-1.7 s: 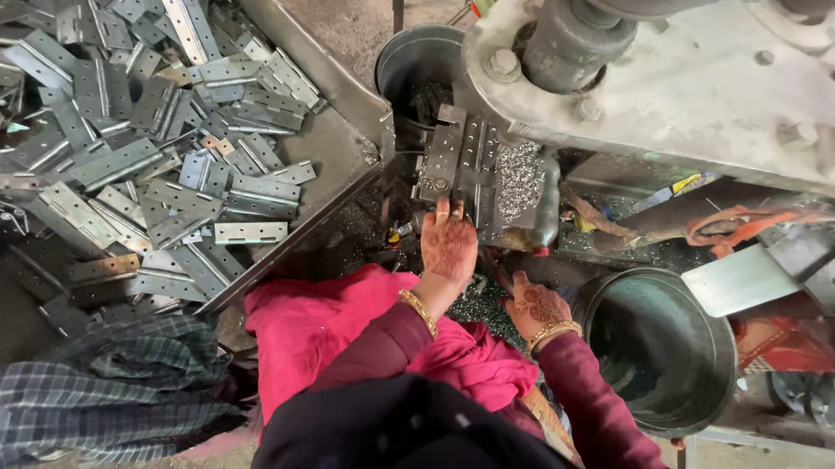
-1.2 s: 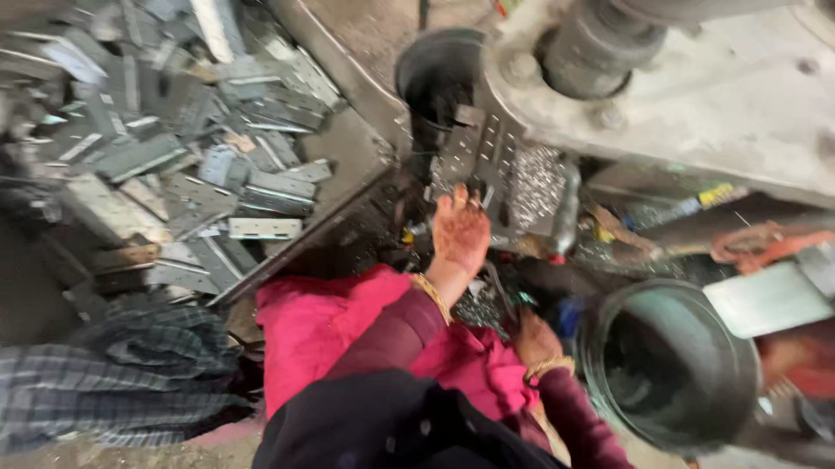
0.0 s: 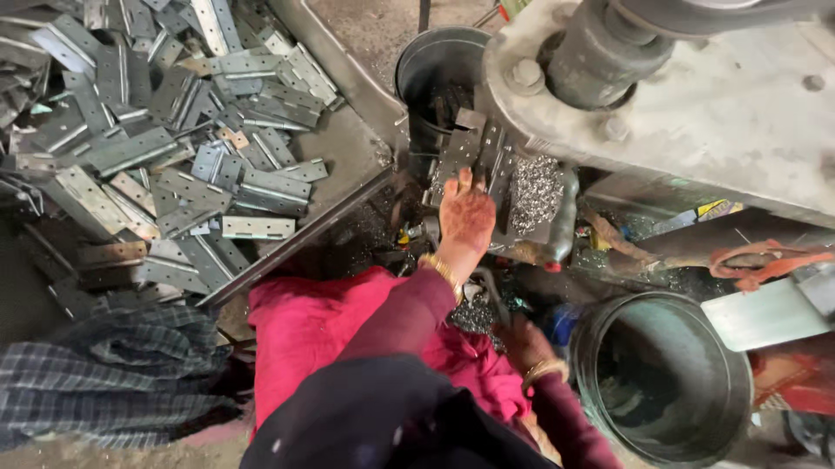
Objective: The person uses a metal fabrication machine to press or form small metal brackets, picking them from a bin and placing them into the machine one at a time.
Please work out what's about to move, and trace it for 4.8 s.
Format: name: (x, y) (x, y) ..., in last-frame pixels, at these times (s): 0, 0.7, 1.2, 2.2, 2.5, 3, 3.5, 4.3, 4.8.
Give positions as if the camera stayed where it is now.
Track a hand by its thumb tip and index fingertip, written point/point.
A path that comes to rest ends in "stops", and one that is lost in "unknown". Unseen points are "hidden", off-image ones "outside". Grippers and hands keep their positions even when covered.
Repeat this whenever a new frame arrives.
steel hinge bracket: (487, 177) (497, 155) (500, 171) (489, 169) (491, 164) (477, 152) (498, 144) stops
steel hinge bracket: (273, 193) (273, 193) (273, 193) (273, 193) (273, 193) (273, 193) (286, 189) (480, 203) (484, 191)
left hand: (483, 203)/(481, 196) (480, 182)/(475, 175) (519, 201)/(513, 192) (476, 196)/(474, 180) (476, 196)/(474, 179) (465, 185)/(464, 173) (280, 172)/(284, 160) (470, 221)/(471, 203) (476, 211)/(473, 200)
right hand: (496, 325)/(513, 329) (495, 323)/(503, 327) (503, 299)/(506, 315) (484, 322)/(498, 323) (484, 317)/(498, 321) (486, 327)/(497, 327) (495, 319)/(511, 317) (495, 319)/(514, 309) (500, 321)/(515, 310)

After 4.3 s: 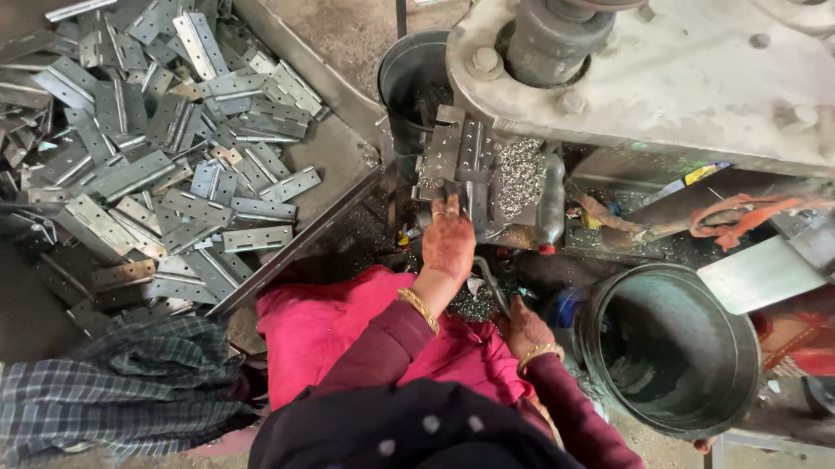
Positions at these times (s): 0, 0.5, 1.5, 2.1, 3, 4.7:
steel hinge bracket: (462, 202) (467, 192) (477, 152) (486, 173) (464, 176) (481, 144)
left hand: (457, 221)/(457, 204) (463, 212)/(461, 202) (471, 187)/(468, 174) (502, 194)/(501, 176) (455, 216)/(452, 208) (276, 203)/(268, 184)
right hand: (494, 316)/(512, 305) (502, 319)/(516, 307) (487, 322)/(494, 316) (501, 290)/(497, 305) (481, 311)/(497, 314) (494, 318)/(508, 320)

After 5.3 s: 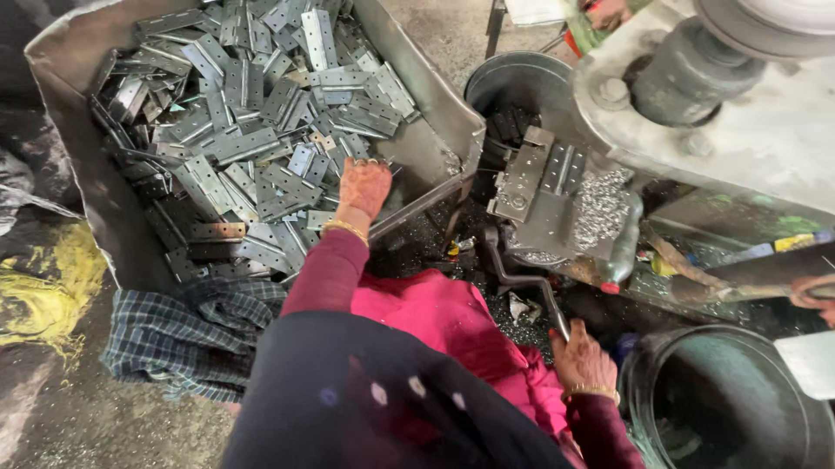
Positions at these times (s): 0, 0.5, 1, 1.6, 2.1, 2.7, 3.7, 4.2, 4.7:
bent metal lever handle: (552, 305) (552, 292) (558, 299) (543, 301) (542, 301) (532, 320) (547, 302) (543, 311) (539, 312)
steel hinge bracket: (384, 169) (476, 182) (556, 222) (551, 204) (552, 198) (553, 183) (566, 200) (556, 199) (559, 186)
left hand: (378, 179)/(378, 175) (450, 179)/(442, 161) (547, 244)/(543, 235) (535, 230)/(532, 218) (532, 228)/(528, 216) (535, 216)/(532, 202) (563, 218)/(557, 216) (535, 225)/(532, 220) (532, 215)/(530, 208)
right hand: (555, 340)/(570, 333) (556, 331)/(569, 313) (568, 327)/(577, 317) (536, 330)/(554, 319) (539, 336)/(553, 335) (531, 346)/(545, 337) (554, 313)/(554, 331) (541, 330)/(553, 331) (531, 336)/(542, 335)

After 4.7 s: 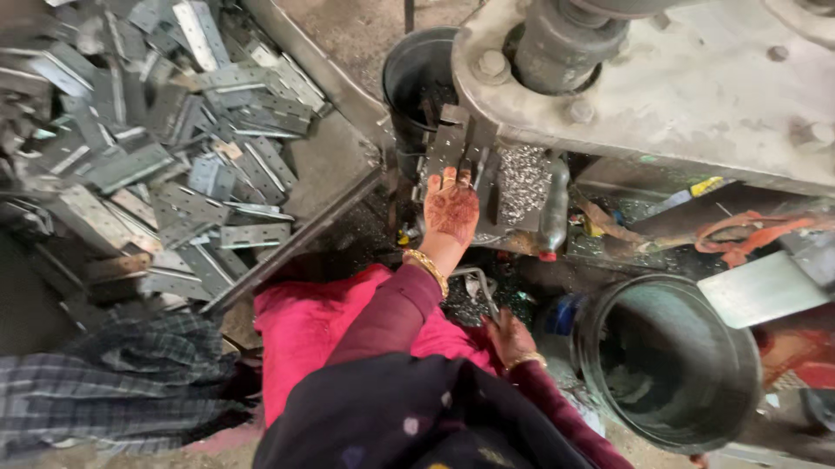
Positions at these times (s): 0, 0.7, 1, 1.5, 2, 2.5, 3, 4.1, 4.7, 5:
bent metal lever handle: (488, 294) (481, 298) (469, 303) (488, 291) (495, 288) (488, 296) (489, 300) (495, 287) (495, 288) (489, 293)
steel hinge bracket: (476, 171) (470, 165) (455, 162) (476, 149) (476, 149) (476, 149) hidden hidden hidden hidden
steel hinge bracket: (254, 236) (254, 236) (254, 236) (245, 236) (452, 196) (474, 188) (475, 178) (479, 237) (470, 204) (471, 195)
left hand: (462, 202)/(461, 195) (458, 204)/(454, 188) (463, 197)/(457, 193) (255, 206)/(250, 200) (446, 197)/(441, 181) (458, 213)/(453, 208) (467, 207)/(462, 201) (467, 244)/(474, 229) (460, 229)/(456, 226) (461, 216)/(457, 210)
right hand: (483, 318)/(494, 315) (479, 320)/(489, 321) (473, 328)/(477, 323) (490, 322)/(496, 313) (498, 314)/(516, 295) (486, 321)/(501, 314) (486, 325)/(499, 317) (489, 300)/(499, 303) (489, 314)/(497, 309) (490, 316)/(502, 312)

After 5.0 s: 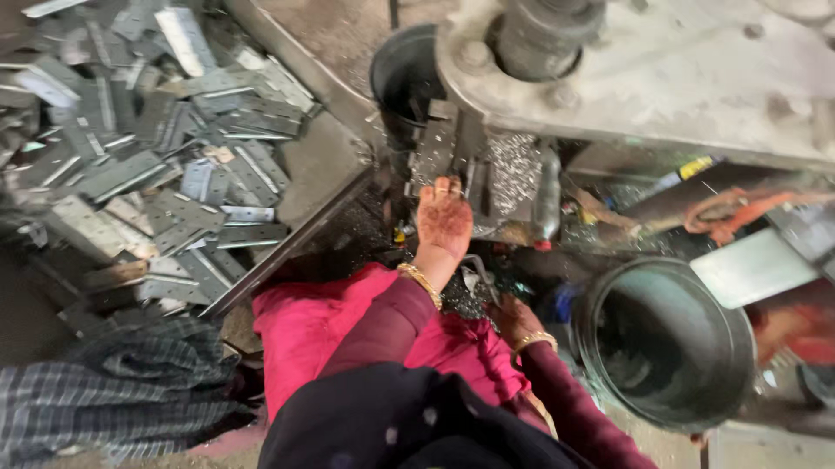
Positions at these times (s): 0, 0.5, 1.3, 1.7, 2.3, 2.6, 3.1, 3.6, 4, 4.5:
bent metal lever handle: (489, 284) (489, 280) (483, 294) (486, 288) (487, 286) (485, 287) (527, 274) (527, 274) (527, 274) (501, 268)
steel hinge bracket: (467, 185) (469, 166) (468, 151) (359, 178) (320, 189) stops
steel hinge bracket: hidden hidden hidden hidden hidden (240, 177) (355, 252) (442, 241) (475, 220) (473, 198)
left hand: (458, 207)/(455, 201) (463, 206)/(460, 204) (467, 192)/(461, 186) (366, 190)/(359, 174) (305, 199)/(283, 168) (275, 197)/(259, 180) (339, 238)/(332, 227) (428, 238)/(428, 232) (464, 210)/(460, 207) (474, 221)/(470, 208)
right hand: (492, 307)/(505, 302) (484, 315)/(497, 312) (489, 318)/(497, 308) (492, 318)/(501, 316) (491, 313)/(506, 311) (489, 315)/(504, 317) (422, 284)/(434, 243) (451, 256)/(444, 233) (499, 249)/(502, 217) (513, 302)/(524, 280)

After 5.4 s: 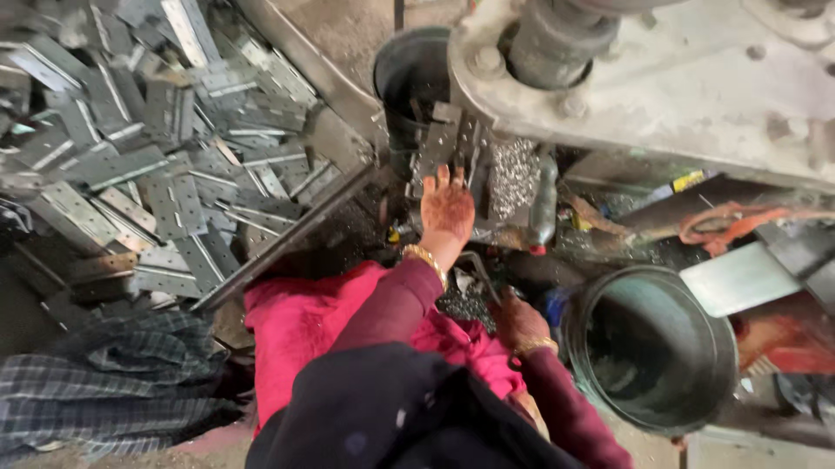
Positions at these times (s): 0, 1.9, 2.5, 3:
steel hinge bracket: (468, 169) (457, 207) (456, 174) (462, 166)
left hand: (461, 204)/(457, 191) (451, 227)/(448, 223) (429, 186)/(430, 187) (452, 197)/(452, 189)

